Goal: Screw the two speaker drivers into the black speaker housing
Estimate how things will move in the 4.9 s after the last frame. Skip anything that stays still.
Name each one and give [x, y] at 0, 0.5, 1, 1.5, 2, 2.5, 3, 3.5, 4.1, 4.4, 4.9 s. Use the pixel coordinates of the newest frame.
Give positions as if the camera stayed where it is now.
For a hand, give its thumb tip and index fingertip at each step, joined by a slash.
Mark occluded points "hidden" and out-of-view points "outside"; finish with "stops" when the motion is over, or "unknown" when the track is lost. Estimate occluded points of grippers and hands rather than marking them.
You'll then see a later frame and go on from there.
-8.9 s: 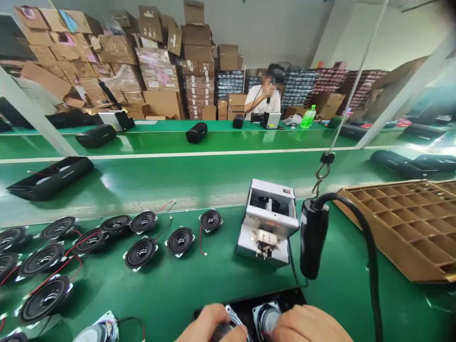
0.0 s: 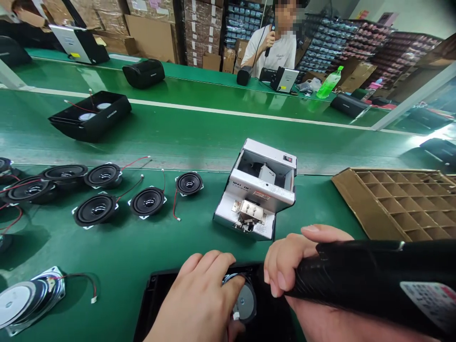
black electric screwdriver: [378, 282] [392, 340] [400, 262] hidden [362, 165] hidden hidden hidden outside hidden hidden
black speaker housing: [214, 306] [210, 311] [213, 308] [221, 295] [222, 297] [219, 299] [213, 311] [214, 314] [215, 315] [221, 305] [223, 298]
left hand: [237, 317]/[242, 282] [234, 312]/[241, 292] [234, 313]/[239, 290] [242, 309]/[237, 284] [240, 320]/[237, 283] [236, 319]/[237, 286] [232, 311]/[243, 288] [234, 313]/[243, 290] [237, 320]/[242, 291] [223, 330]/[225, 284] [193, 314]/[203, 287]

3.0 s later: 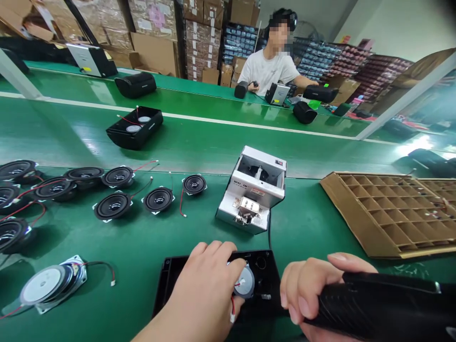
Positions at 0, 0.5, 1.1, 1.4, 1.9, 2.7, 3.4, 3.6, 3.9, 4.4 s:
black electric screwdriver: [388, 309] [360, 312] [339, 340] [409, 312] [329, 165] [295, 226] [261, 226] [263, 240] [258, 235] [277, 237]
black speaker housing: [217, 293] [218, 295] [219, 296] [224, 287] [225, 282] [220, 288] [214, 291] stops
silver-backed speaker driver: hidden hidden hidden [203, 284] [200, 289] [200, 289] [197, 290] stops
left hand: [233, 292]/[243, 274] [235, 294]/[243, 275] [238, 299]/[242, 275] [226, 309]/[228, 269] [199, 297]/[208, 271] [213, 310]/[205, 280] [190, 295]/[209, 280] [189, 298]/[210, 280] [190, 300]/[210, 280] [186, 298]/[207, 280]
right hand: [417, 302]/[343, 269] [343, 300]/[302, 290] [327, 325]/[287, 330] outside/[339, 259] unknown

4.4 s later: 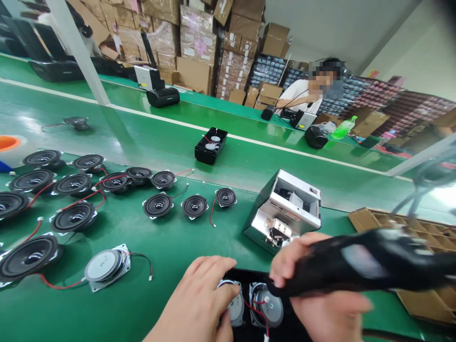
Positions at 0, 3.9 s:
left hand: [220, 305]/[241, 293] [215, 321]/[236, 293]

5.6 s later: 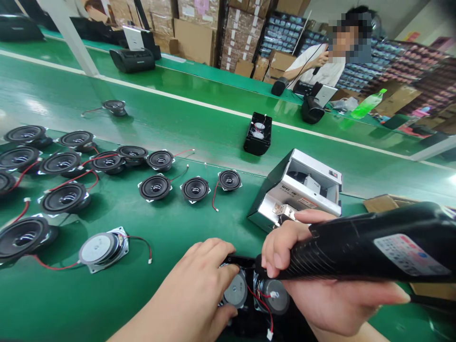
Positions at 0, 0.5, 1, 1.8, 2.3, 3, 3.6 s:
black electric screwdriver: [363, 247] [360, 247] [340, 258] [339, 267] outside outside outside
black speaker housing: [249, 299] [249, 299] [250, 297] [247, 296] [255, 288] stops
left hand: [227, 307]/[240, 279] [229, 306]/[239, 279] [229, 308]/[239, 285] [229, 312]/[236, 279] [219, 308]/[232, 273] stops
right hand: [438, 308]/[303, 216] [432, 306]/[302, 218] outside/[273, 238] outside/[286, 241] unknown

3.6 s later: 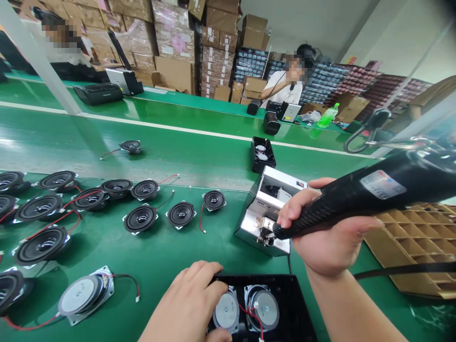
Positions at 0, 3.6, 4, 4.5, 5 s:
black electric screwdriver: [360, 195] outside [368, 191] [350, 194] [343, 211]
black speaker housing: [249, 310] [243, 320] [247, 312] [246, 313] [245, 316]
left hand: [216, 338]/[226, 295] [217, 338]/[231, 292] [207, 303]/[205, 253] [207, 316]/[206, 261] [218, 339]/[204, 260]
right hand: [388, 221]/[312, 186] outside/[325, 299] [382, 213]/[318, 184] [366, 217]/[308, 186] [412, 228]/[306, 183]

